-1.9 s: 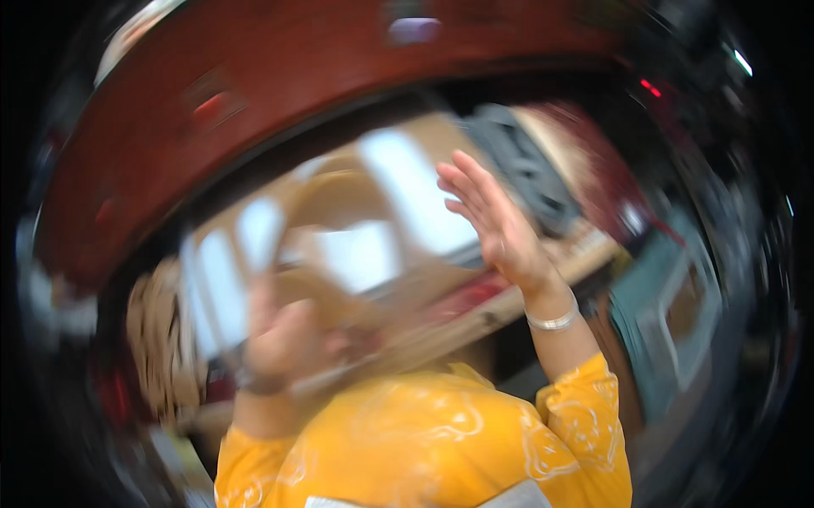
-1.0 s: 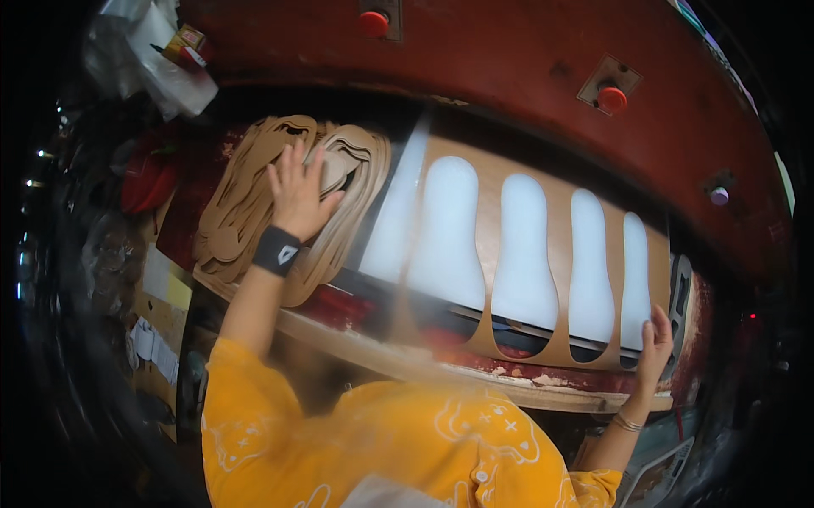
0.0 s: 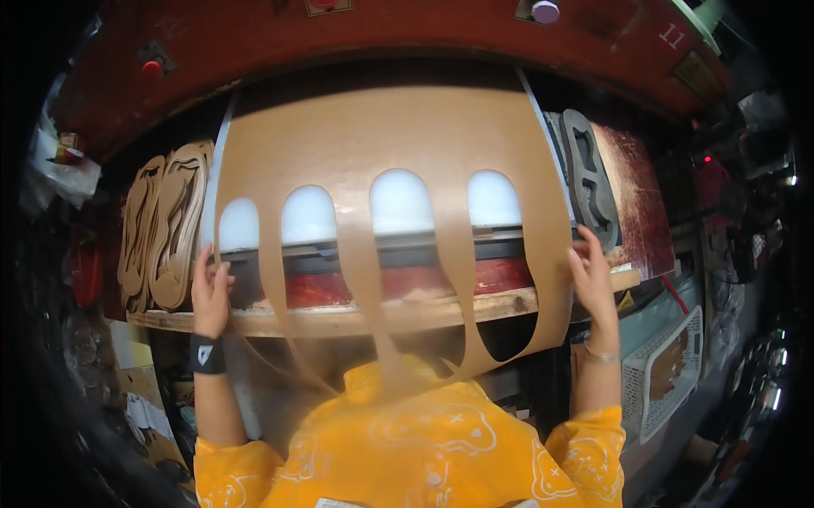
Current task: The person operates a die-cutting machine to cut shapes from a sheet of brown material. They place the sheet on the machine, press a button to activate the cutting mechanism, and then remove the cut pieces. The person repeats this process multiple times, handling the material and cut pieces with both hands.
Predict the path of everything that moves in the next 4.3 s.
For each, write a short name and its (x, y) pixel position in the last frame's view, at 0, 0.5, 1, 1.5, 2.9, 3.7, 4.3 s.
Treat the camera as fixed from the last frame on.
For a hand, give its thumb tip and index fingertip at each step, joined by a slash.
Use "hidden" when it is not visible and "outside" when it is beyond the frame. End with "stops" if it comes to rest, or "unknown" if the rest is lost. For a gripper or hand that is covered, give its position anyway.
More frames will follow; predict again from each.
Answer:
large brown material sheet: (388, 178) (325, 166) stops
gray insole-shaped cutting die: (589, 178) (581, 161) (596, 164) (290, 129) (209, 144) (202, 130) (198, 120)
left hand: (222, 270)/(210, 245) (336, 384)/(345, 376) (284, 347)/(296, 339) (226, 204)/(227, 191) (217, 246)/(214, 234) (204, 216)/(204, 201) (210, 228)/(211, 216)
right hand: (569, 253)/(577, 233) (579, 217)/(607, 181) (592, 170)/(595, 139) (261, 176)/(266, 127) outside (307, 225)/(311, 192) (199, 150)/(206, 84)

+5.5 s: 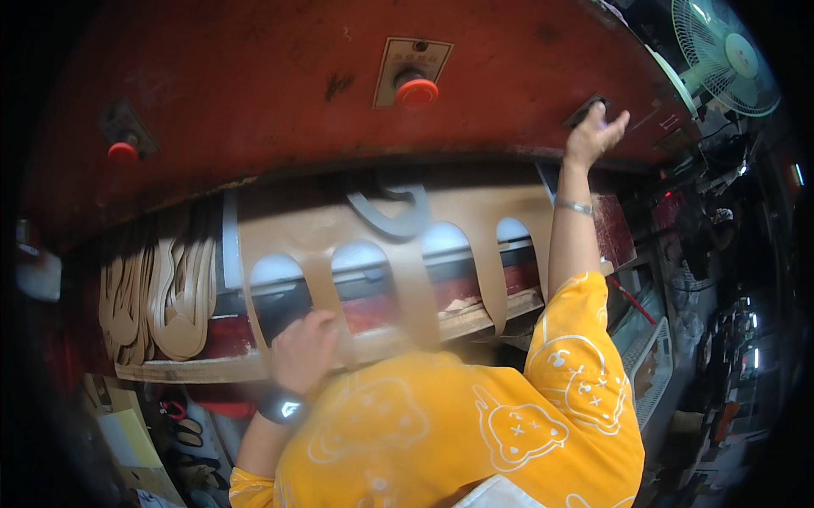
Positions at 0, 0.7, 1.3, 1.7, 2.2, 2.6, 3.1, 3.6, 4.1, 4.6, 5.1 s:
gray insole-shaped cutting die: (392, 213) (392, 213) (392, 213) (388, 171) (445, 169) (458, 204) (449, 194) (440, 184) (430, 174) (497, 157) (522, 195)
left hand: (332, 331)/(327, 315) (317, 315)/(314, 303) (319, 325)/(320, 316) (329, 336)/(328, 326) (331, 341)/(329, 329) (320, 328)/(318, 320) (308, 322)/(306, 313) (308, 319)/(303, 310) (310, 330)/(307, 324) (317, 335)/(312, 330) (309, 331)/(304, 327)
right hand: (597, 102)/(628, 112) (441, 330)/(444, 305) (429, 238)/(441, 205) (397, 217)/(390, 166) (444, 207)/(441, 166) (584, 109)/(623, 113) (481, 302)/(482, 279) (487, 312)/(491, 292) (419, 209)/(431, 156) (496, 202)/(498, 164) (583, 105)/(620, 106)

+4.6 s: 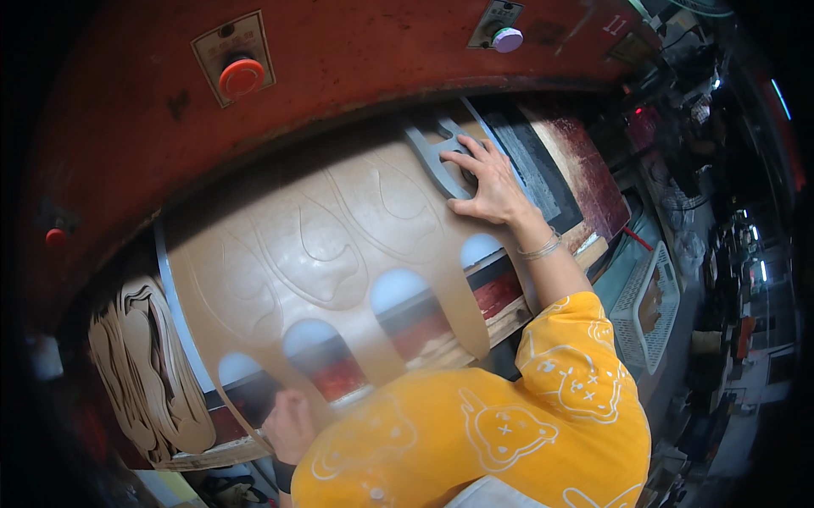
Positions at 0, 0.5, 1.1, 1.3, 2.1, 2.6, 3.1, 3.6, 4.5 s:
large brown material sheet: (343, 248) (343, 248) (343, 248) (343, 248) (343, 248) (343, 248) (377, 234) (375, 233) (387, 237)
gray insole-shaped cutting die: (441, 155) (484, 203) hidden hidden (441, 157) (539, 166) (545, 186) stops
bunch of brown cut insoles: hidden hidden hidden hidden hidden hidden hidden (494, 236) (413, 268)
left hand: (304, 402)/(299, 398) (295, 400)/(290, 396) (281, 394)/(274, 388) (283, 395)/(278, 389) (279, 400)/(272, 387) (232, 398)/(203, 377) (161, 343)/(160, 332) (489, 281)/(496, 241) (420, 311)/(440, 271)
right hand: (455, 205)/(446, 155) (547, 66)/(597, 56) (521, 253)/(527, 237) (522, 258)/(535, 232) (439, 201)/(442, 145) (538, 215)/(547, 179) (538, 273)/(538, 282) (517, 250)/(493, 251) (462, 298)/(467, 311)

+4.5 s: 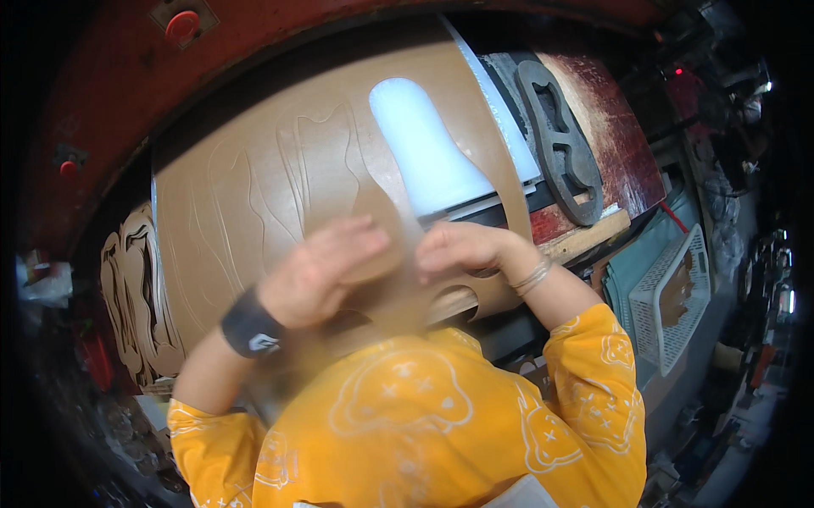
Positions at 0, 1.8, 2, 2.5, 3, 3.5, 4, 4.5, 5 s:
large brown material sheet: (343, 190) (290, 211) (269, 214) (269, 214) (271, 203) (278, 202) stops
bunch of brown cut insoles: (356, 229) (144, 161) (159, 197) (195, 265) (184, 264) (86, 168) (95, 91) (235, 112) (332, 178)
left hand: (362, 277)/(388, 233) (139, 192)/(140, 160) unknown
right hand: (420, 266)/(431, 281) (326, 317)/(340, 314) (325, 289)/(339, 278) (239, 299)/(248, 310) (246, 327)/(238, 323) (262, 320)/(256, 316) (214, 197)/(206, 98) (389, 121)/(383, 99) (403, 187)/(395, 163)

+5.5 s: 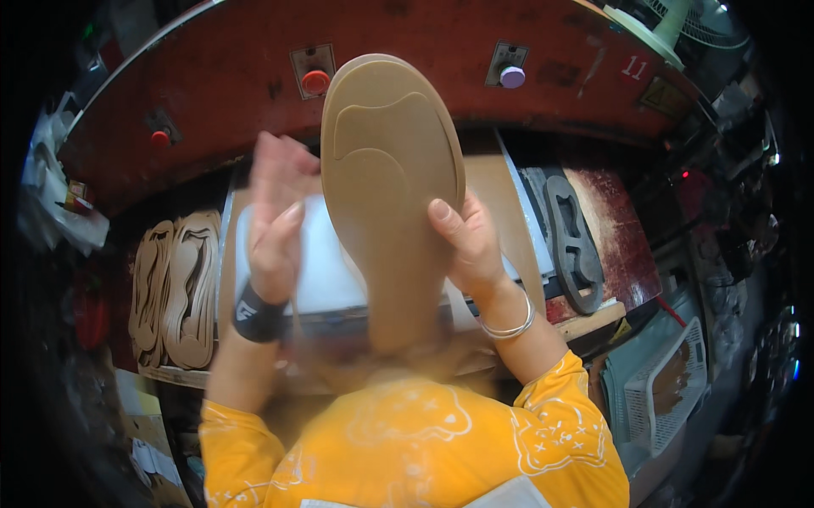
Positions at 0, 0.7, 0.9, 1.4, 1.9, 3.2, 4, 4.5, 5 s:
large brown material sheet: (490, 190) (490, 190) (490, 190) (490, 190) (490, 190) (490, 190) (398, 196) (383, 206) (383, 206)
gray insole-shaped cutting die: (572, 241) (572, 241) (572, 241) (572, 241) (572, 241) (572, 241) (572, 241) (556, 184) (480, 148)
bunch of brown cut insoles: (392, 190) (392, 236) (446, 286) (505, 253) (421, 221) (190, 192) stops
brown inner insole cutouts: hidden hidden hidden (500, 275) (701, 344) hidden (683, 339) stops
left hand: (295, 193)/(276, 133) (346, 262)/(377, 233) (408, 309)/(431, 283) (469, 256)/(485, 251) (367, 215)/(384, 211) (198, 264)/(191, 250) (218, 275)/(209, 259) (229, 233)/(231, 205) (245, 214)/(235, 199)
right hand: (438, 204)/(413, 177) (502, 164)/(492, 182) (456, 186)/(453, 190) (516, 289)/(496, 284) (695, 369)/(684, 360) (568, 219)/(580, 197) (570, 276)/(569, 270) (554, 229)/(567, 195) (481, 182)/(488, 146)

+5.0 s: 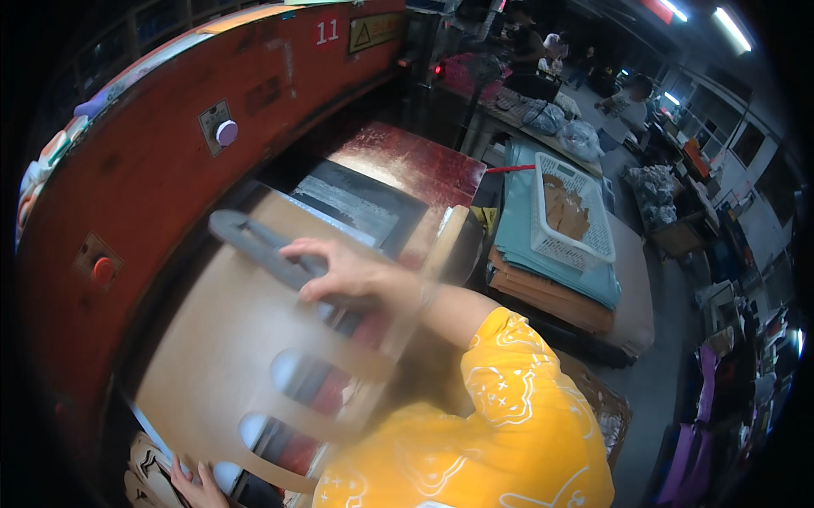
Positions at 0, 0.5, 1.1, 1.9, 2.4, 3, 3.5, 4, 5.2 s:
gray insole-shaped cutting die: (280, 254) (195, 348) (184, 363) (215, 371) (215, 401) (215, 401) (215, 401) (240, 449) (290, 386)
left hand: (200, 460)/(182, 456) (198, 452)/(174, 440) (202, 445)/(179, 433) (202, 466)/(185, 457) (267, 468)/(247, 460) (245, 460)/(227, 453) (273, 469)/(250, 461) outside outside
right hand: (306, 297)/(284, 255) (241, 388)/(200, 356) (212, 406)/(175, 387) (249, 387)/(205, 344) (269, 136)/(312, 94) (345, 374)/(327, 361) (375, 388)/(342, 359) (293, 493)/(232, 468) (315, 169)/(359, 110)

